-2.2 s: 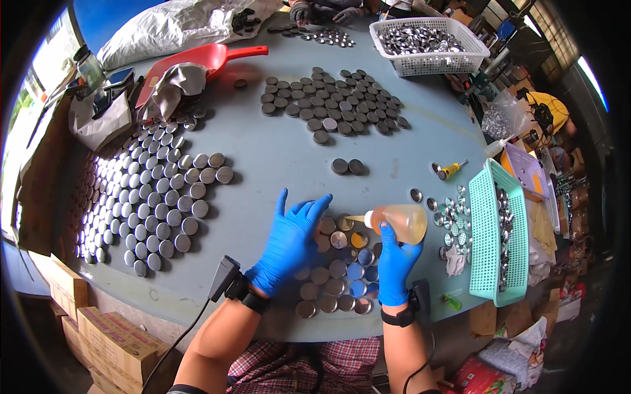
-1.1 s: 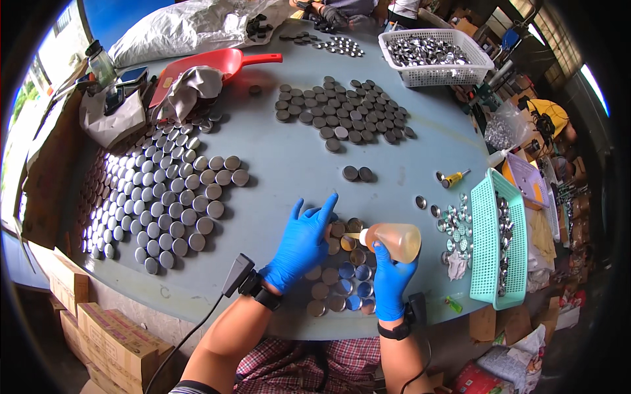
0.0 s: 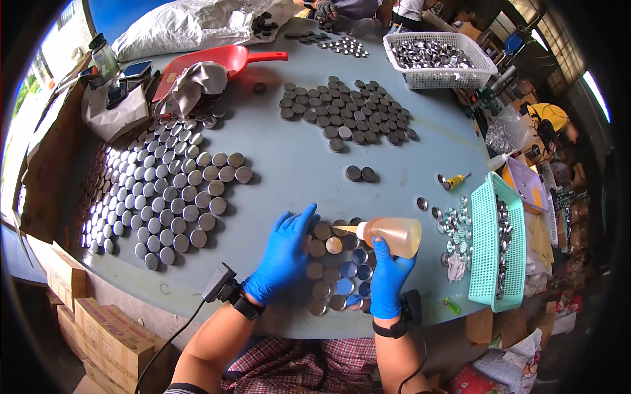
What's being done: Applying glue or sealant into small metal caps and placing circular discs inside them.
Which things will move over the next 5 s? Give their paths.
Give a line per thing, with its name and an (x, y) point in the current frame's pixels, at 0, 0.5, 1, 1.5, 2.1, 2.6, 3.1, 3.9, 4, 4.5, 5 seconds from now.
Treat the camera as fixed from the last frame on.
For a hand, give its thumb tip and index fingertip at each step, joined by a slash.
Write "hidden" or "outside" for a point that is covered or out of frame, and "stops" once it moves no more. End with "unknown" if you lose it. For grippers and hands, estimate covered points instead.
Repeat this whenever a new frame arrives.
translucent squeeze bottle of amber glue: (393, 235) (383, 242) (384, 239) (387, 236) (386, 239) (375, 249) (370, 256) (378, 250) (393, 251) stops
left hand: (305, 241)/(314, 206) (308, 244)/(317, 210) (308, 243)/(316, 210) (301, 259)/(306, 225) (301, 261)/(307, 227) (303, 271)/(306, 237) (302, 270)/(307, 236) (302, 270)/(306, 235) (306, 269)/(311, 233) (316, 262)/(327, 231) (315, 263)/(328, 232)
right hand: (373, 238)/(392, 228) (360, 245)/(383, 234) (362, 241)/(384, 233) (366, 238)/(385, 228) (362, 243)/(384, 231) (352, 256)/(375, 242) (347, 261)/(370, 248) (356, 254)/(376, 243) (369, 254)/(389, 244) stops

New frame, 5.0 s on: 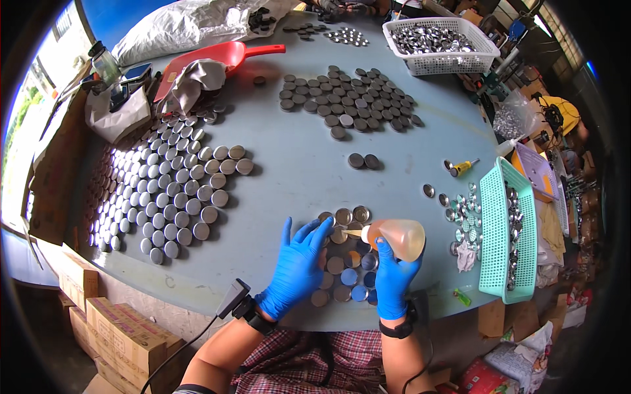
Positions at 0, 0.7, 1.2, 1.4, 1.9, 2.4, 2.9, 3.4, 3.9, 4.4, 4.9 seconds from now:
translucent squeeze bottle of amber glue: (397, 237) (410, 235) (405, 243) (407, 234) (406, 234) (422, 236) (420, 238) (418, 243) (444, 257) (438, 263) (442, 259)
left hand: (319, 253)/(330, 221) (331, 250)/(344, 213) (335, 248)/(347, 215) (335, 247)/(348, 215) (335, 245)/(349, 213) (350, 250)/(368, 213) (349, 251)/(368, 214) (348, 253)/(367, 214) (362, 255)/(385, 219) (368, 262)/(391, 224) (368, 259)/(390, 225)
right hand: (374, 241)/(398, 232) (391, 237)/(411, 227) (383, 245)/(406, 236) (386, 235)/(409, 228) (386, 237)/(406, 228) (405, 237)/(424, 228) (400, 239)/(421, 232) (400, 243)/(419, 236) (431, 255)/(445, 249) (424, 262)/(443, 255) (425, 258)/(446, 251)

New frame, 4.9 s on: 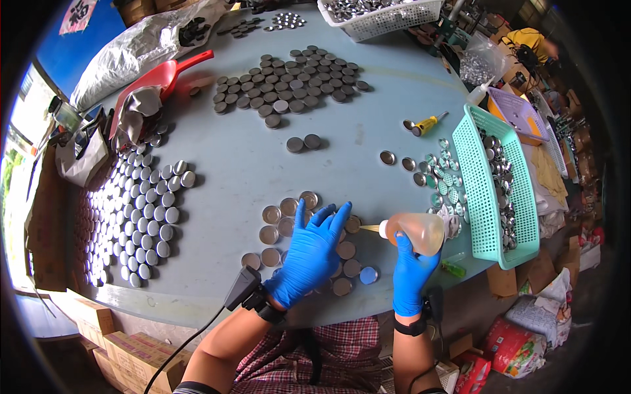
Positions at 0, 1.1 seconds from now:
translucent squeeze bottle of amber glue: (415, 231) (399, 245)
left hand: (332, 246)/(346, 205) (317, 257)/(329, 215)
right hand: (395, 234)/(419, 222) (376, 248)/(399, 236)

